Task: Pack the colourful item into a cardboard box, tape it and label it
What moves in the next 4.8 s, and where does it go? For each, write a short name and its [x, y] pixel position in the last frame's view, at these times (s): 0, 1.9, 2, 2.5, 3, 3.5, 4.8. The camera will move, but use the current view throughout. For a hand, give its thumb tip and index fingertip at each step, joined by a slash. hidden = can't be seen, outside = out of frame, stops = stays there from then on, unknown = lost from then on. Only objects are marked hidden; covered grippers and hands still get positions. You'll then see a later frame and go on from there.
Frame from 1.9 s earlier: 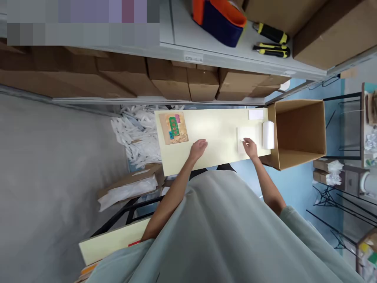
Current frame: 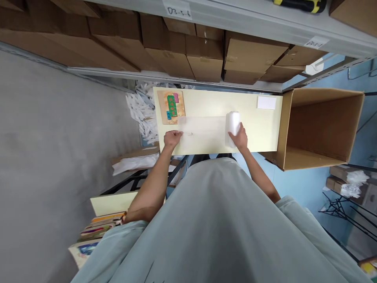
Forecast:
colourful book: [171, 107] [170, 102] [162, 90] [201, 132] [200, 132] [198, 132] [219, 130]
white foam wrap roll: [233, 128] [278, 129] stops
translucent foam wrap sheet: [201, 134] [212, 133] [212, 133] [212, 133] [212, 133] [210, 132] [222, 130]
left hand: [182, 133]/[181, 135] [158, 106]/[158, 111] [148, 101]/[149, 104] [190, 141]/[190, 139] [188, 139]/[188, 138] [185, 138]/[184, 138] [233, 128]/[235, 125]
right hand: [229, 132]/[240, 122] [174, 114]/[174, 108] [169, 104]/[175, 95] [205, 137]/[208, 137] [205, 138]/[207, 137] [192, 145]/[196, 138] [235, 133]/[233, 131]

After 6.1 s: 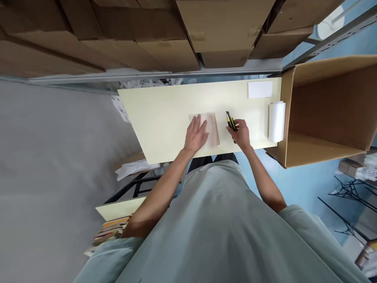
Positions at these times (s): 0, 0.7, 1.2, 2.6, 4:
yellow and black utility knife: [232, 123] [221, 122] [220, 120] [229, 154] outside
left hand: [207, 134]/[207, 122] [217, 130]/[216, 112] [221, 126]/[216, 111] [220, 130]/[216, 112] [193, 132]/[191, 125]
right hand: [227, 126]/[232, 123] [221, 127]/[223, 115] [221, 126]/[221, 114] [230, 162]/[228, 150] [226, 80]/[218, 67]

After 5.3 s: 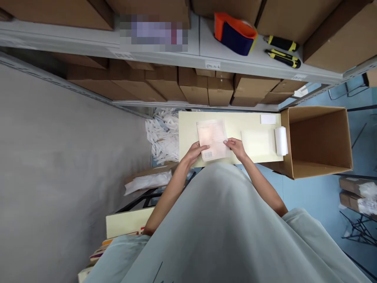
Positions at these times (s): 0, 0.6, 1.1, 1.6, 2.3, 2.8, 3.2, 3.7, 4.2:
colourful book: [213, 140] [209, 145] [212, 133] [225, 131] [234, 127] [235, 133] [229, 121] [224, 132] [219, 135]
translucent foam wrap sheet: [213, 140] [209, 145] [212, 132] [225, 130] [234, 125] [235, 131] [230, 120] [224, 131] [218, 134]
left hand: [211, 147]/[211, 142] [207, 140]/[210, 140] [206, 134]/[196, 121] [222, 139]/[222, 136] [239, 148]/[238, 136] [228, 135]/[226, 135] [225, 133]/[223, 127] [212, 133]/[208, 128] [217, 135]/[215, 133]
right hand: [222, 141]/[225, 142] [213, 140]/[210, 140] [216, 132]/[219, 139] [233, 130]/[231, 134] [236, 130]/[236, 131] [243, 130]/[237, 129] [225, 134]/[224, 126] [237, 129]/[234, 136] [232, 128]/[229, 129]

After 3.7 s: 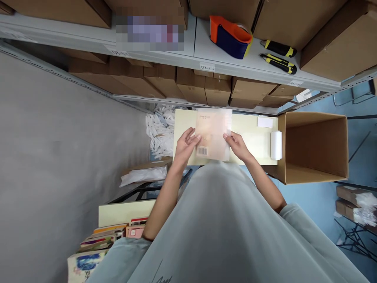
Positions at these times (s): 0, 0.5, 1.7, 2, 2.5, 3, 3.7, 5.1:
colourful book: [213, 135] [207, 137] [208, 136] [196, 135] [187, 126] stops
translucent foam wrap sheet: [213, 134] [207, 136] [208, 135] [196, 134] [187, 126] stops
left hand: [201, 136]/[198, 130] [204, 138]/[204, 135] [195, 137]/[195, 137] [188, 135]/[186, 137] [177, 127]/[178, 126] [169, 133]/[170, 130] [120, 281]/[124, 268] outside
right hand: [224, 133]/[223, 140] [220, 132]/[219, 132] [214, 134]/[214, 134] [203, 135]/[203, 134] [193, 125]/[196, 124] [193, 127]/[194, 125] [145, 232]/[150, 218] outside

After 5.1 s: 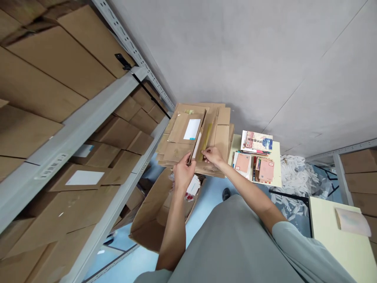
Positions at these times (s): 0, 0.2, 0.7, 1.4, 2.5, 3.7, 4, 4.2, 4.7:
small cardboard box: [203, 140] [207, 135] [283, 154] outside outside outside outside outside outside
flattened carton with white labels: [185, 132] [185, 131] [203, 133] hidden hidden hidden hidden hidden hidden
left hand: [192, 159]/[192, 152] [192, 157]/[191, 150] [243, 163]/[237, 153] outside outside outside outside outside outside
right hand: [197, 151]/[203, 154] [211, 148]/[213, 151] [301, 188]/[299, 195] outside outside outside outside outside outside

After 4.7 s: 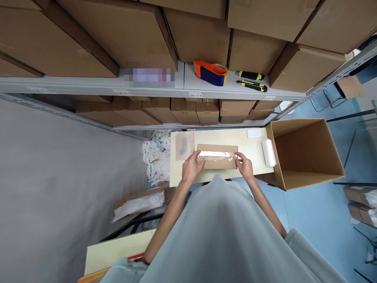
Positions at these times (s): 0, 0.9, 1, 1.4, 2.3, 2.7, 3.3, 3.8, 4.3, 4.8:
small cardboard box: [217, 156] [220, 155] [220, 154] [220, 155] [211, 166] stops
orange and blue tape dispenser: [211, 73] [211, 73] [211, 73] [211, 73] [208, 70] [210, 88] [214, 146] [211, 165] [215, 168] [217, 172]
left hand: [204, 159]/[201, 151] [207, 157]/[204, 153] [206, 155]/[204, 151] [204, 156]/[202, 150] [199, 100]/[204, 95] [201, 129]/[201, 122] [208, 167]/[206, 164] [189, 172]/[192, 159] [197, 180]/[203, 175] [198, 184]/[206, 184]
right hand: [235, 157]/[234, 154] [238, 153]/[236, 149] [239, 151]/[237, 148] [238, 153]/[235, 149] [215, 81]/[216, 72] [214, 101]/[214, 98] [209, 164]/[205, 156] [213, 181]/[211, 172] [222, 177]/[220, 176] [225, 180]/[223, 179]

